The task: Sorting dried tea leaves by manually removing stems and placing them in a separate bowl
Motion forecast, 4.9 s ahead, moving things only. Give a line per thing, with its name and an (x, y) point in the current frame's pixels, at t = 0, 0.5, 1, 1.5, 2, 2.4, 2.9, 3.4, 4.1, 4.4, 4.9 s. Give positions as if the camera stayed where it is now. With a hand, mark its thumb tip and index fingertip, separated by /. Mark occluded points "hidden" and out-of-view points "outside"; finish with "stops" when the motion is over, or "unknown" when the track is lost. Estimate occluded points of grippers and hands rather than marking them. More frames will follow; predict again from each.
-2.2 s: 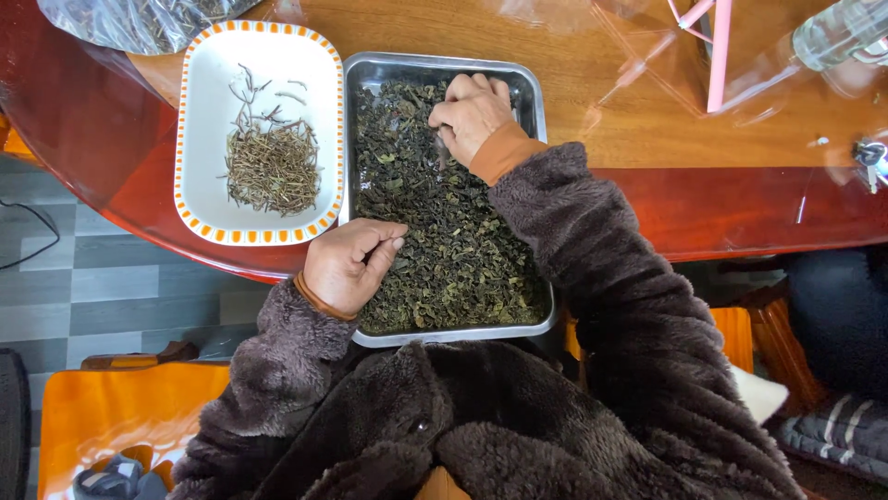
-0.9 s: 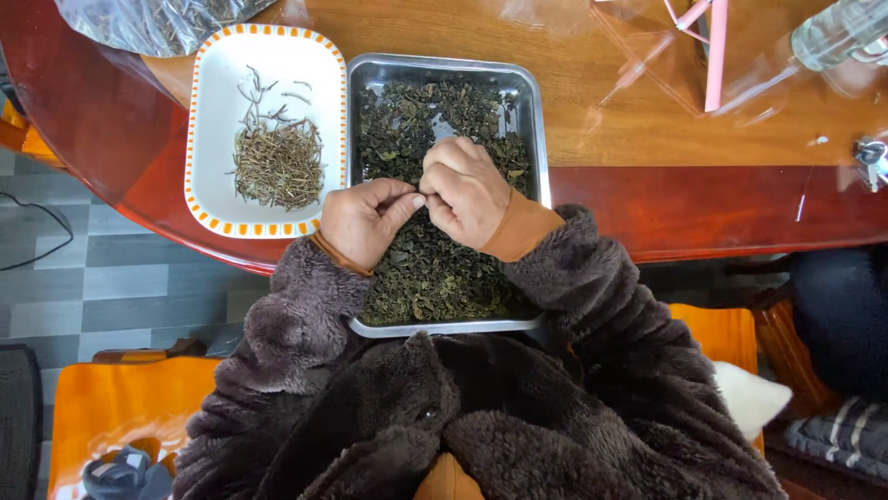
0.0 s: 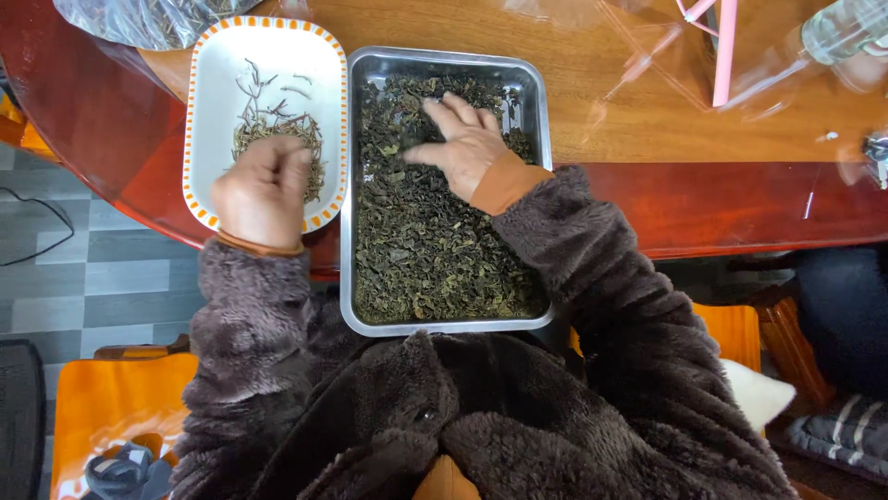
left hand: (302, 150)/(298, 142) (412, 232)/(417, 218) (411, 236)/(418, 224) (413, 234)/(416, 222) (413, 233)/(416, 221) (412, 235)/(415, 223) (411, 229)/(415, 228) (411, 235)/(413, 220) (411, 229)/(416, 228) (411, 236)/(413, 222) (411, 235)/(413, 221)
right hand: (460, 173)/(406, 162) (454, 122)/(448, 127) (460, 125)/(441, 130) (413, 159)/(402, 123) (449, 167)/(416, 171) (528, 129)/(502, 133) (500, 156)/(484, 165) (498, 136)/(476, 146) (530, 141)/(509, 153) (520, 143)/(506, 138) (519, 164)/(501, 166)

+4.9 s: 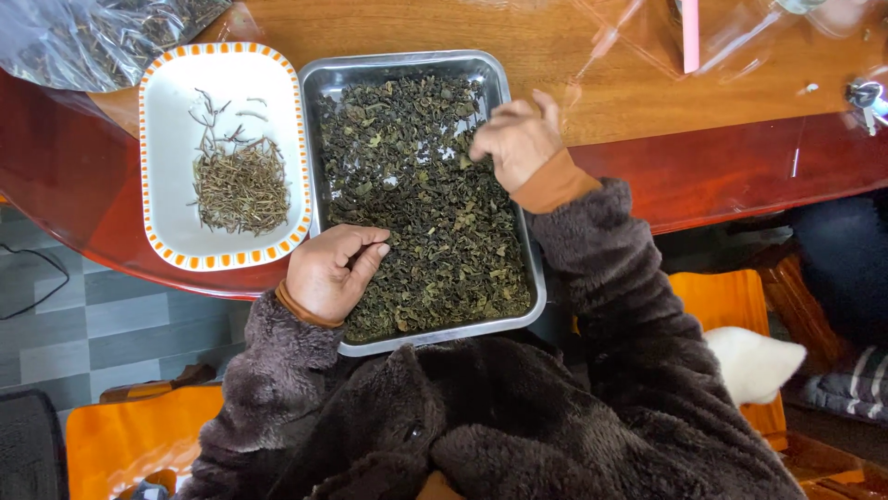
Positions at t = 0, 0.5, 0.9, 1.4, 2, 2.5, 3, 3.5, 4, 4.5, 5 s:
left hand: (385, 248)/(386, 234) (387, 247)/(389, 233) (385, 174)/(389, 163) (396, 160)/(397, 135) (401, 152)/(409, 143) (406, 171)/(423, 158) (408, 168)/(419, 157) (430, 148)/(428, 136) (415, 140)/(412, 150) (410, 140)/(407, 148) (409, 142)/(402, 148)
right hand: (491, 160)/(472, 164) (467, 108)/(454, 127) (437, 124)/(424, 122) (440, 114)/(441, 120) (501, 159)/(484, 161) (462, 118)/(458, 124) (469, 104)/(468, 116) (438, 132)/(445, 137) (486, 131)/(471, 138) (497, 104)/(462, 95) (481, 152)/(443, 117)

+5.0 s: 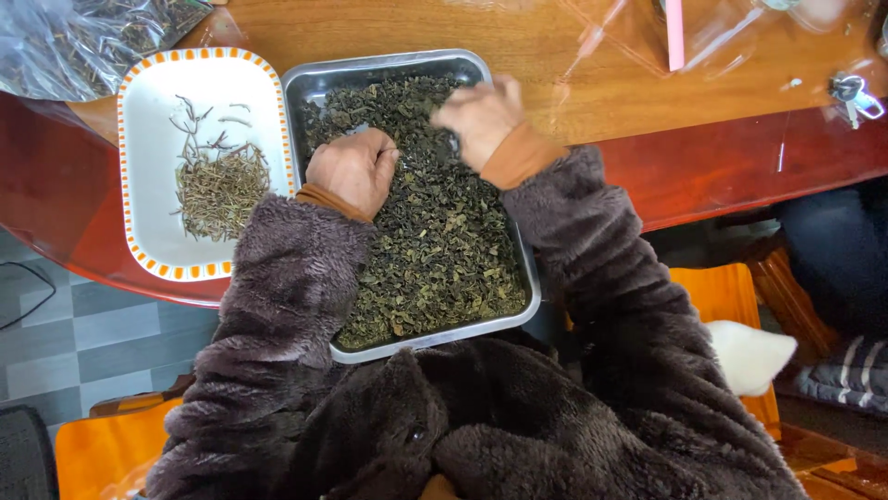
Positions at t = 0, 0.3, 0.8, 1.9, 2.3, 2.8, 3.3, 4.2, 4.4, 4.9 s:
left hand: (394, 149)/(387, 155) (394, 153)/(388, 158) (394, 152)/(388, 157) (385, 147)/(382, 155) (362, 136)/(355, 147) (230, 132)/(229, 120) (385, 158)/(380, 155) (198, 158)/(193, 159) (185, 174)/(172, 154) (302, 183)/(302, 185)
right hand: (467, 157)/(428, 123) (474, 132)/(455, 126) (478, 126)/(449, 130) (497, 145)/(479, 154) (437, 148)/(431, 161) (415, 156)/(413, 158) (412, 150)/(419, 157) (455, 181)/(428, 188) (466, 142)/(435, 136) (433, 153)/(409, 148)

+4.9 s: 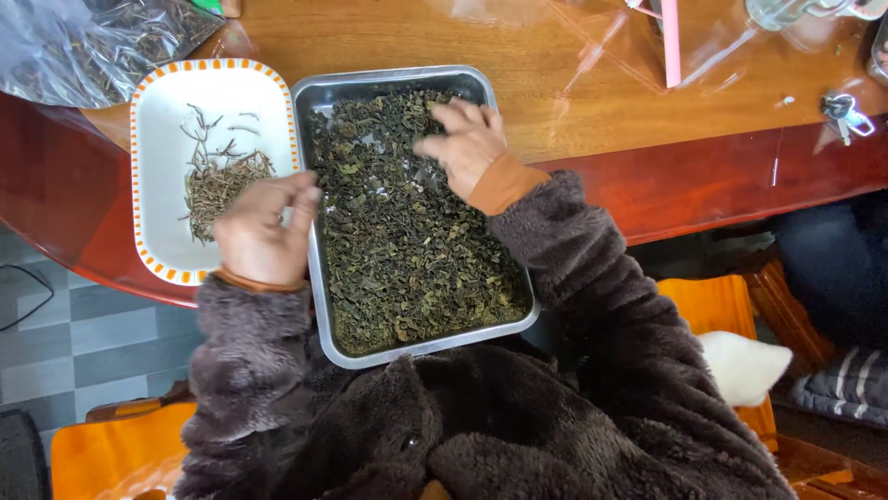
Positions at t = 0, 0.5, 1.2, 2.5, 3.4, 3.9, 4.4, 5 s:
left hand: (312, 186)/(312, 189) (389, 238)/(391, 225) (389, 236)/(391, 224) (404, 211)/(404, 193) (322, 184)/(321, 186) (379, 171)/(383, 170) (388, 155)/(399, 156) (369, 155)/(383, 150)
right hand: (438, 160)/(415, 155) (445, 149)/(412, 136) (414, 158)/(413, 168) (399, 195)/(408, 207) (416, 162)/(406, 161) (426, 180)/(411, 181) (438, 175)/(417, 182) (424, 176)/(410, 155)

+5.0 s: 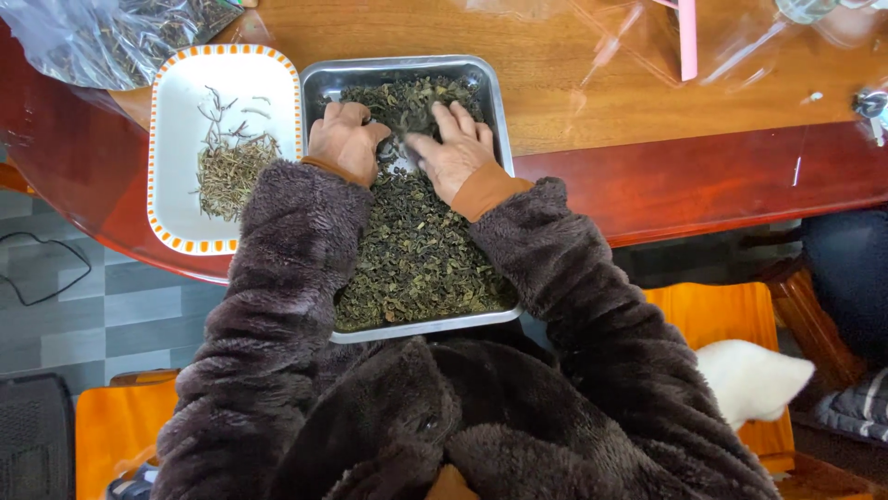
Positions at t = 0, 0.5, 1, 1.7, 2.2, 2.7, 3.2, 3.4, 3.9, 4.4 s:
left hand: (370, 143)/(384, 138) (370, 136)/(381, 137) (371, 145)/(368, 137) (387, 153)/(373, 140) (347, 98)/(332, 109) (247, 125)/(242, 117) (338, 150)/(348, 122) (386, 157)/(392, 151) (376, 158)/(382, 149) (372, 164)/(382, 154)
right hand: (423, 164)/(409, 143) (426, 153)/(423, 135) (422, 155)/(421, 137) (426, 159)/(419, 139) (427, 158)/(420, 138) (425, 159)/(420, 141) (431, 152)/(420, 140) (427, 157)/(423, 142) (457, 129)/(438, 127) (468, 186)/(448, 181)

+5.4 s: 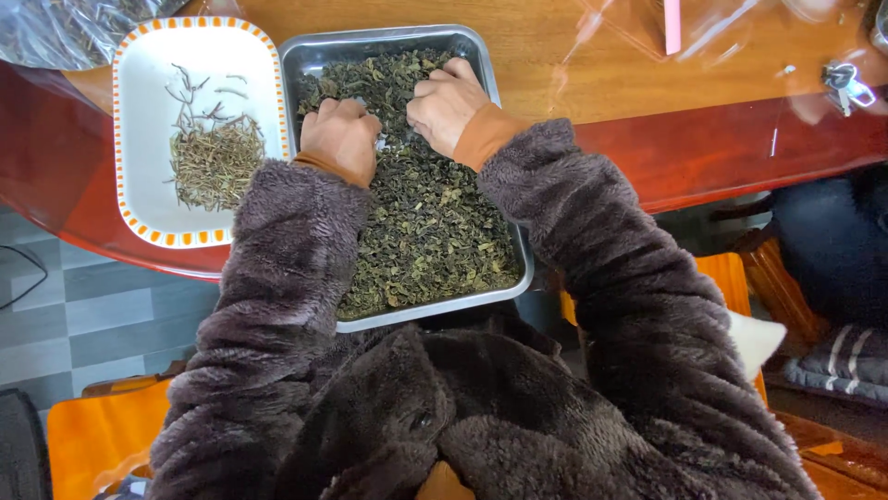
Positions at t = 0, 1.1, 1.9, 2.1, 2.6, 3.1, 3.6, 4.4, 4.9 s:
thin brown tea stem: hidden hidden hidden hidden hidden (420, 130) (396, 104) hidden hidden
left hand: (364, 142)/(370, 134) (408, 115)/(400, 119) (395, 124)/(385, 131) (397, 127)/(387, 130) (405, 128)/(402, 111) (425, 135)/(425, 125) (397, 101)/(389, 106) (244, 107)/(225, 73) (356, 145)/(357, 134)
right hand: (416, 120)/(422, 129) (409, 114)/(421, 117) (422, 119)/(424, 122) (435, 129)/(429, 129) (430, 110)/(435, 120) (418, 131)/(418, 135) (471, 95)/(460, 92) (438, 131)/(402, 116) (479, 150)/(481, 151)

